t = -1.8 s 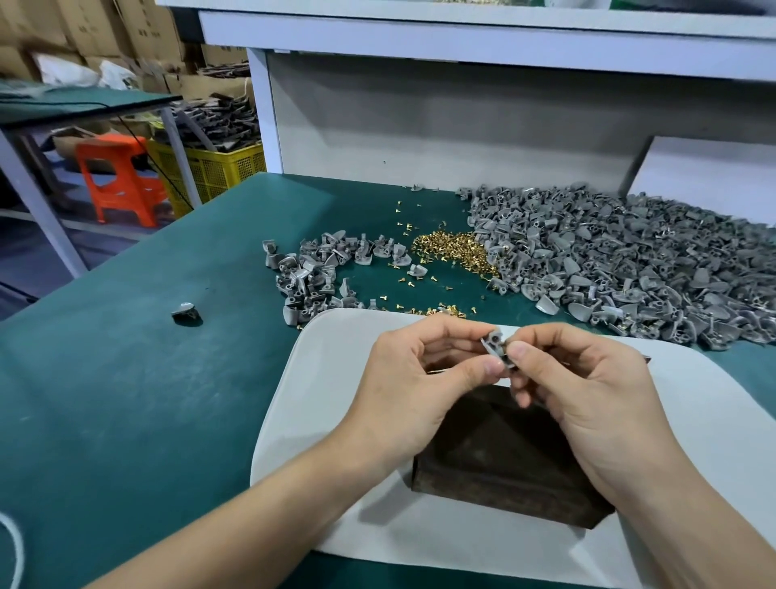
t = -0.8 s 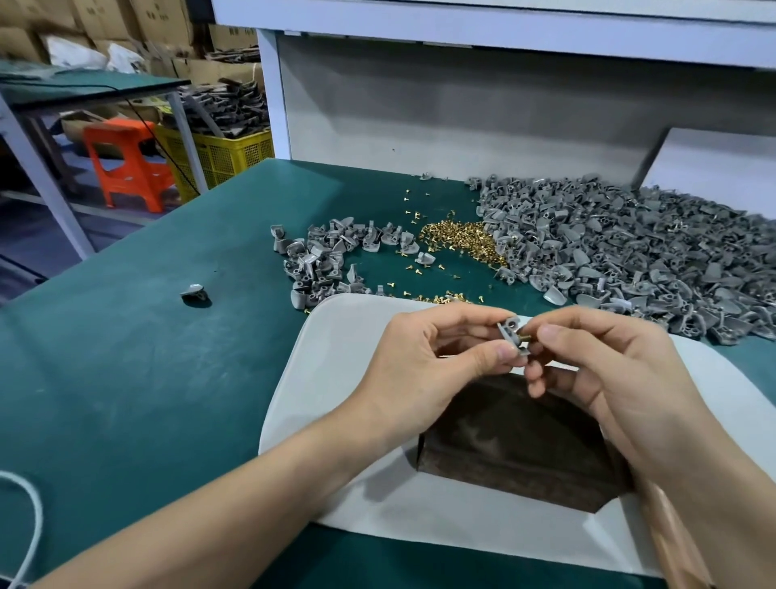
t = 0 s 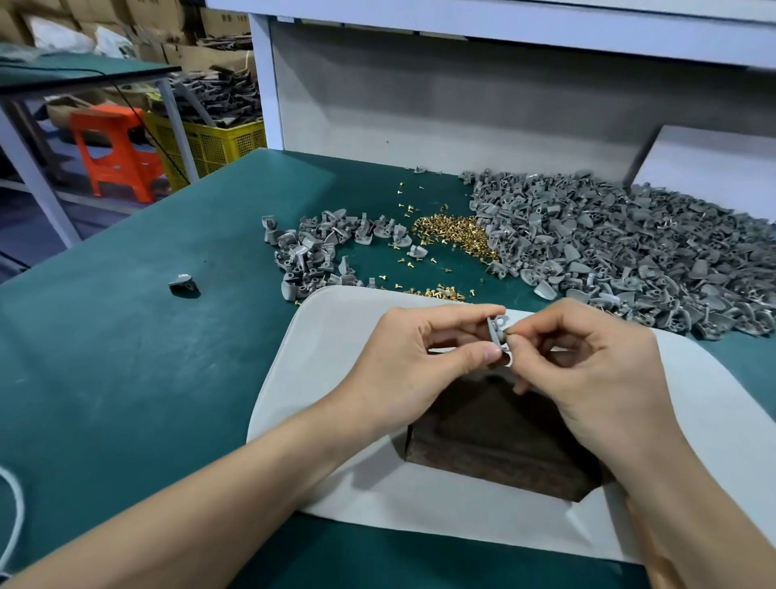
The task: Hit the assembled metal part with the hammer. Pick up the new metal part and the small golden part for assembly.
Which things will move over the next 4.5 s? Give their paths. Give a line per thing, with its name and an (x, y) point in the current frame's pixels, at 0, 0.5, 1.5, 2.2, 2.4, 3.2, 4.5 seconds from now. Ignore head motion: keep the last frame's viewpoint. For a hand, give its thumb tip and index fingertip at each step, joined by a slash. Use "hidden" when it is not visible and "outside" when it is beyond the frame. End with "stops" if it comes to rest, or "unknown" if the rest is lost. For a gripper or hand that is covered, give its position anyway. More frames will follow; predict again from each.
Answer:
wooden-handled hammer: (649, 540) (649, 540) (724, 548) outside outside (656, 487) (608, 478)
small grey metal part: (500, 336) (493, 329) (502, 384) (501, 382) (499, 386) (503, 378) hidden
small golden rivet: (507, 333) (501, 329) (501, 380) (501, 378) hidden hidden hidden
left hand: (495, 353)/(511, 308) (491, 348)/(503, 305) (487, 380)/(484, 377) (480, 378)/(479, 379) (481, 382)/(480, 380) (489, 376)/(486, 382) (481, 279)/(485, 278)
right hand: (505, 339)/(513, 343) (500, 335)/(500, 334) (562, 345)/(576, 375) (545, 330)/(564, 389) (542, 340)/(557, 394) (571, 326)/(571, 355) (572, 328)/(595, 343)

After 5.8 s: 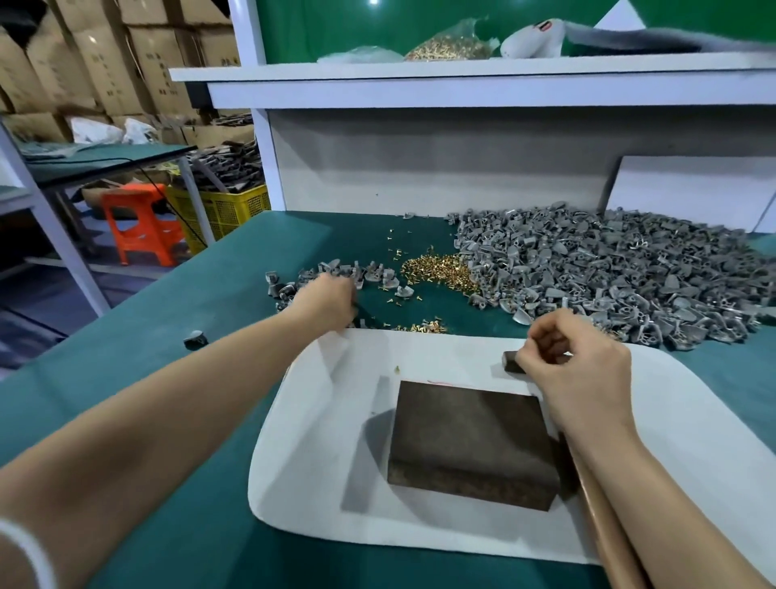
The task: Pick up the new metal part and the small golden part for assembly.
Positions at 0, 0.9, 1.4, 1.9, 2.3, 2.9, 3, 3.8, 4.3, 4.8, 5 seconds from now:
small grey metal part: hidden hidden hidden (512, 329) (455, 354) (452, 348) (450, 349) (454, 354) (457, 360) stops
left hand: (348, 306)/(347, 304) (454, 346)/(468, 343) unknown
right hand: (526, 345)/(527, 342) (570, 330)/(570, 329) unknown

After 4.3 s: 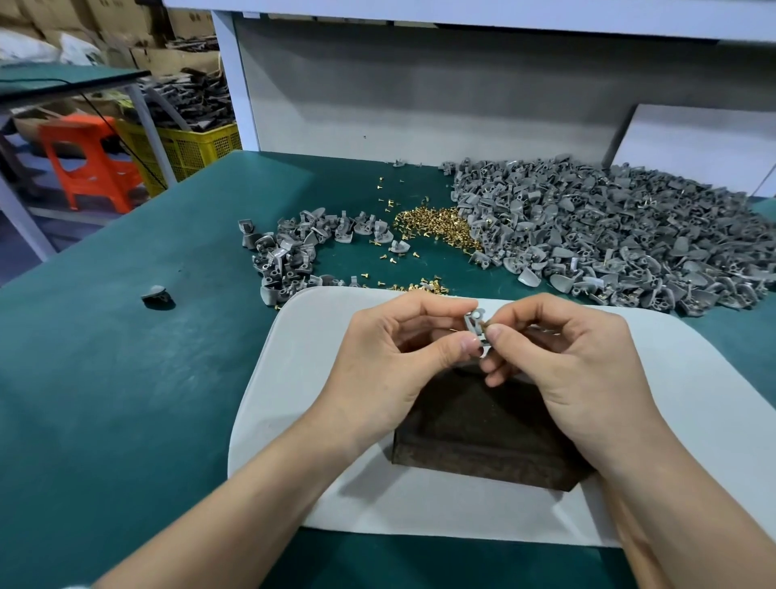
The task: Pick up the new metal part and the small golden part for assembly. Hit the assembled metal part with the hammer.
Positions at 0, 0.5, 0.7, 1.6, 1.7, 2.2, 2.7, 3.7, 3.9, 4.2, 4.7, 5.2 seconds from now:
wooden-handled hammer: (618, 510) (618, 510) (618, 510) (619, 486) (660, 460) (697, 532) (729, 548) (644, 547) (682, 491) (631, 488) (589, 556) (589, 556)
small grey metal part: (478, 330) (478, 331) (478, 332) (487, 360) (480, 369) (479, 377) (480, 376) (477, 381) (481, 379) (480, 382) (471, 374) (482, 379)
small golden rivet: (484, 328) hidden hidden (492, 355) (483, 365) (483, 372) (481, 370) (480, 375) (480, 376) (480, 377) hidden hidden
left hand: (476, 344)/(481, 312) (477, 346)/(485, 315) (477, 346)/(483, 315) (475, 362)/(483, 355) (468, 364)/(472, 363) (469, 376)/(470, 374) (465, 375)/(467, 372) (466, 377)/(464, 378) (471, 377)/(468, 376) stops
right hand: (480, 327)/(488, 335) (478, 332)/(486, 340) (480, 330)/(485, 338) (548, 342)/(579, 380) (557, 356)/(584, 385) (532, 346)/(540, 366) (540, 300)/(545, 306) (494, 319)/(514, 347) (570, 282)/(590, 316) (558, 333)/(581, 339) (473, 393)/(479, 384) (482, 367)/(483, 369)

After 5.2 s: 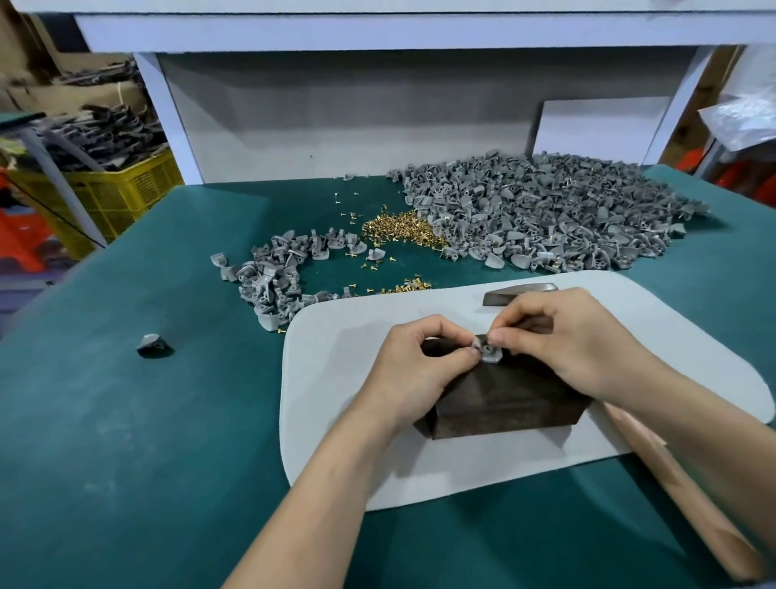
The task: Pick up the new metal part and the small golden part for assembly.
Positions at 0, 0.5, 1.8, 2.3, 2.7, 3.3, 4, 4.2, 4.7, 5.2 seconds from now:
small grey metal part: (487, 350) (485, 349) (492, 346) (493, 347) (492, 349) (485, 323) (488, 329) (487, 333) (491, 334) (495, 339)
left hand: (478, 350)/(475, 348) (477, 350)/(476, 346) (491, 356)/(491, 340) (489, 358)/(495, 342) (492, 359)/(499, 346) (482, 335)/(489, 308) (494, 352)/(492, 312) (496, 354)/(491, 320) (501, 358)/(495, 328) (502, 360)/(499, 329)
right hand: (485, 340)/(490, 340) (485, 353)/(486, 352) (497, 352)/(501, 354) (498, 353)/(502, 355) (496, 351)/(503, 352) (491, 337)/(490, 335) (495, 339)/(499, 341) (501, 338)/(506, 340) (496, 340)/(500, 343) (499, 347)/(506, 348)

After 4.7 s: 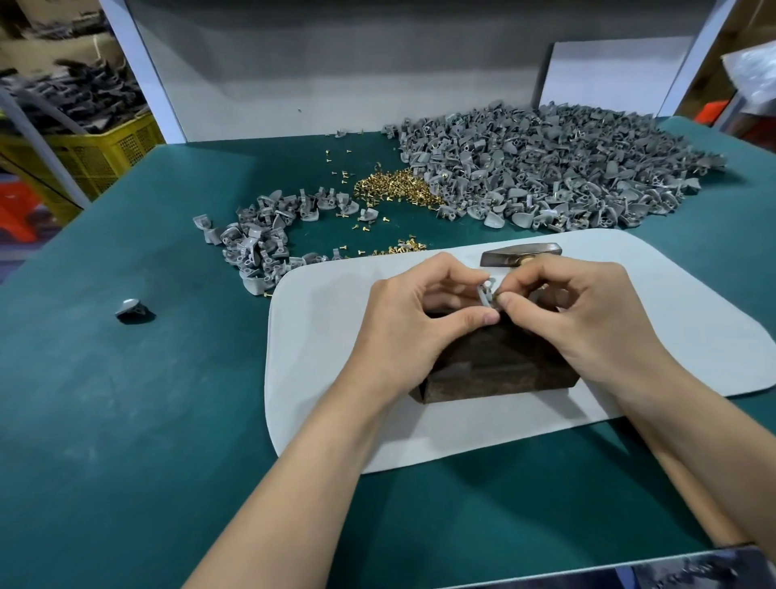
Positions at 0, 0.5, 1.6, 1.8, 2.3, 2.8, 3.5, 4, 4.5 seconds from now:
small grey metal part: (487, 294) (492, 299) (494, 281) (497, 283) (498, 294) (500, 299) (504, 306) (505, 286) (509, 291)
small golden rivet: hidden hidden (505, 284) (506, 287) (503, 297) (506, 298) (508, 308) (512, 288) (514, 294)
left hand: (498, 320)/(491, 287) (498, 321)/(496, 288) (508, 307)/(498, 270) (511, 309)/(503, 269) (510, 314)/(502, 287) (514, 324)/(497, 303) (515, 330)/(496, 308) (517, 307)/(504, 275) (522, 312)/(517, 274)
right hand: (492, 301)/(497, 303) (496, 308)/(503, 309) (502, 286)/(502, 282) (504, 282)/(504, 289) (499, 303)/(505, 305) (503, 303)/(509, 306) (507, 311)/(508, 312) (526, 286)/(516, 290) (515, 297)/(516, 299)

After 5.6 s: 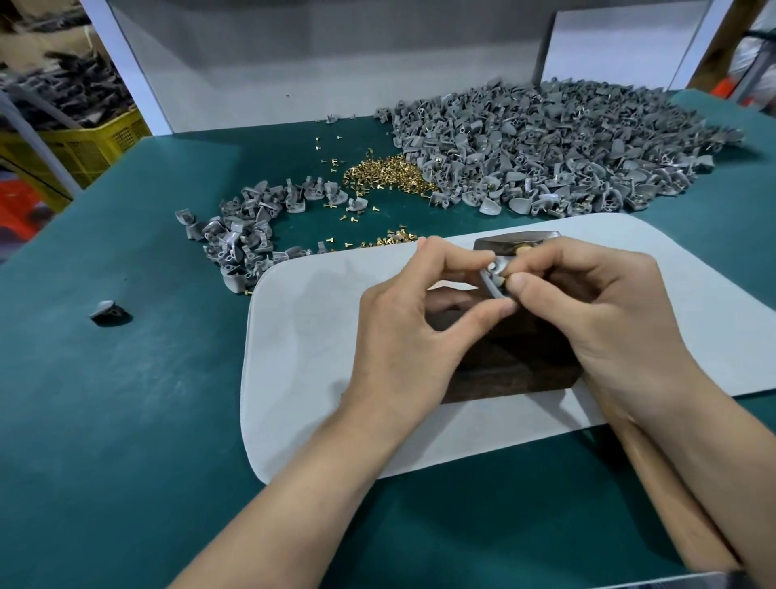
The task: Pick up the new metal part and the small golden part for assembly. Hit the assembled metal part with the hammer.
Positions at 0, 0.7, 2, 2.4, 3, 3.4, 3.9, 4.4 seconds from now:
wooden-handled hammer: (612, 410) (612, 410) (612, 410) (612, 410) (612, 410) (612, 410) (612, 410) (759, 366)
small grey metal part: (495, 278) (498, 282) (499, 298) (502, 298) (502, 303) (495, 290) (460, 302) (466, 306)
small golden rivet: (501, 282) hidden hidden (509, 301) (506, 292) (504, 286) (462, 299) (466, 302)
left hand: (513, 302)/(499, 266) (512, 297)/(527, 240) (514, 315)/(513, 280) (516, 313)/(512, 280) (516, 324)/(507, 299) (509, 316)/(498, 276) (462, 307)/(464, 294) (452, 309)/(456, 303)
right hand: (503, 281)/(504, 293) (509, 285)/(508, 285) (510, 302)/(512, 307) (511, 302)/(515, 307) (508, 309)/(512, 318) (526, 281)/(504, 293) (536, 281)/(554, 297) (567, 224)/(575, 253)

